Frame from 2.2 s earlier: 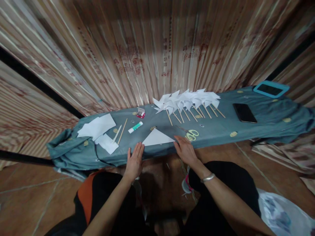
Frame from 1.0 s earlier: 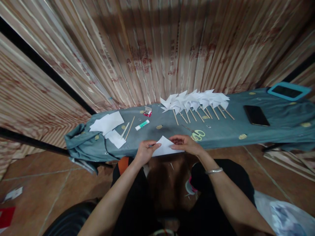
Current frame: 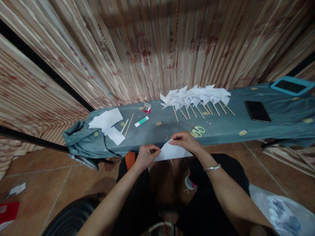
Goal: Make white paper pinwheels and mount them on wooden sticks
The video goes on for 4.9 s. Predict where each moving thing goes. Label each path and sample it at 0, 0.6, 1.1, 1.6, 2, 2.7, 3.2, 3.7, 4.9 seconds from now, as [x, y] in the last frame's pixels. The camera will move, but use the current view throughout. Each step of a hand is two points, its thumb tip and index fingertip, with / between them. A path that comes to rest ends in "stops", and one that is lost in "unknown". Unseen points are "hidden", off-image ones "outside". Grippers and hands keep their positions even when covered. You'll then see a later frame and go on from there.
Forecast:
creased white paper square: [170, 151] [172, 140] [166, 134] [167, 132] [169, 138] [164, 127] [157, 120] [148, 112] [153, 115]
green-handled scissors: [195, 130] [195, 130] [195, 130] [195, 130] [195, 130] [195, 130] [186, 131] [172, 128] [176, 130]
left hand: [159, 151]/[161, 153] [152, 152]/[152, 150] [161, 137]/[160, 138] [152, 128]/[157, 129] [160, 137]/[159, 135] [156, 126]/[154, 126] [151, 120]/[149, 119] [145, 116]/[142, 111] [150, 118]/[147, 115]
right hand: [169, 143]/[170, 143] [175, 131]/[176, 131] [178, 124]/[175, 126] [171, 128]/[171, 130] [173, 127]/[172, 128] [197, 131]/[197, 130] [187, 134]/[188, 132] [173, 132]/[172, 130] [174, 131]/[170, 131]

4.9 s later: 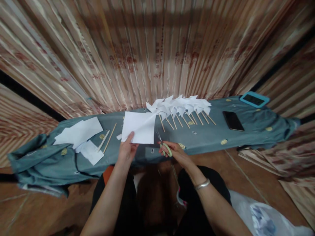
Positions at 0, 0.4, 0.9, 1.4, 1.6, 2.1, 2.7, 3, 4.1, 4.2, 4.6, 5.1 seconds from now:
creased white paper square: [139, 127] [140, 117] [134, 119] [135, 118] [136, 118] [139, 118] [139, 119] [139, 119] [139, 119] [139, 119] [139, 119] [142, 121]
green-handled scissors: [164, 146] [163, 141] [156, 141] [154, 148] stops
left hand: [135, 131]/[132, 128] [135, 122]/[133, 116] [127, 123]/[125, 121] [129, 123]/[125, 121] [129, 122]/[126, 121] [132, 122]/[130, 122] [133, 123]/[131, 122] [133, 123]/[131, 122] [133, 123]/[131, 122] [133, 123]/[131, 122] [133, 123]/[131, 122] [136, 124]/[134, 123]
right hand: [161, 147]/[157, 145] [160, 139]/[157, 140] [152, 141]/[152, 141] [152, 151]/[150, 149] stops

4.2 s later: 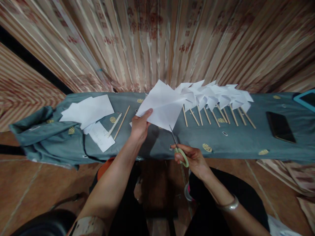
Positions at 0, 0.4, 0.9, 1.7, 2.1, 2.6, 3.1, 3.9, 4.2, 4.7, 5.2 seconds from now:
creased white paper square: [162, 105] [162, 105] [166, 108] [168, 110] [168, 111] [168, 110] [169, 111] [171, 115] stops
left hand: [154, 110]/[150, 108] [154, 109]/[150, 108] [157, 111]/[153, 110] [159, 114]/[156, 112] [159, 114]/[156, 113] [159, 114]/[155, 113] [160, 114]/[157, 113] [162, 117]/[158, 115] stops

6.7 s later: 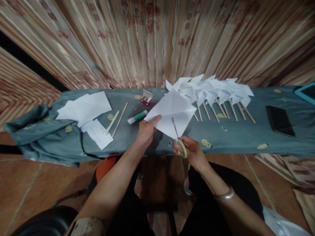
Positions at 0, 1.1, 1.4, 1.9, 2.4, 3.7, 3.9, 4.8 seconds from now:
creased white paper square: [172, 113] [172, 114] [171, 113] [162, 107] [173, 124] [166, 108] [163, 108] [156, 102]
green-handled scissors: [178, 139] [178, 139] [178, 140] [181, 160] [215, 119] [188, 115] [186, 115] [171, 141]
left hand: [163, 116]/[160, 114] [163, 116]/[160, 115] [163, 116]/[159, 115] [154, 111]/[150, 109] [164, 120]/[162, 119] [170, 121]/[167, 117] [171, 119]/[165, 115] [162, 114]/[157, 111]
right hand: [172, 146]/[175, 145] [172, 145]/[176, 147] [172, 146]/[174, 146] [184, 171]/[178, 165] [202, 128]/[205, 120] [177, 119]/[182, 115] [174, 121]/[179, 117] [168, 149]/[165, 146]

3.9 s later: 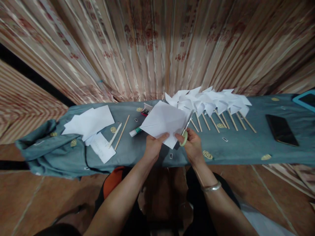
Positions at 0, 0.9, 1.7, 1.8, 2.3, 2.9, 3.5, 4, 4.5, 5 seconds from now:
creased white paper square: [164, 123] [157, 116] [158, 117] stops
green-handled scissors: [186, 129] [172, 155] stops
left hand: [171, 133]/[166, 129] [162, 128]/[158, 124] [163, 129]/[159, 125] [163, 129]/[159, 125] [164, 130]/[160, 125] [164, 129]/[160, 127] [164, 129]/[159, 125] [164, 129]/[159, 124] [162, 129]/[158, 126] [163, 129]/[160, 126]
right hand: [175, 135]/[180, 130] [169, 164]/[166, 159] [168, 163]/[166, 159] [168, 163]/[166, 158] [168, 162]/[166, 158] stops

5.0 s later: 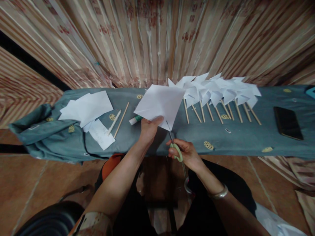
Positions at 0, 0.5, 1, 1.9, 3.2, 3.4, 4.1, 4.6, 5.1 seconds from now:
creased white paper square: [160, 106] [166, 109] [167, 109] [168, 111] [169, 112] [169, 113] [168, 113] [158, 104] [174, 121]
green-handled scissors: [173, 143] [174, 140] [175, 139] [175, 139] [176, 139] [176, 139] [175, 140] [180, 153] [209, 121]
left hand: [164, 117]/[161, 115] [167, 121]/[164, 119] [169, 123]/[166, 122] [170, 125]/[167, 123] [171, 126]/[168, 123] [171, 126]/[168, 123] [169, 124]/[166, 120] [159, 116]/[156, 112] [168, 130]/[166, 127]
right hand: [168, 149]/[167, 146] [169, 147]/[168, 144] [169, 145]/[168, 143] [169, 146]/[168, 143] [169, 146]/[169, 143] [169, 146]/[169, 143] [169, 146]/[169, 144] [181, 161]/[175, 158] [203, 125]/[198, 121]

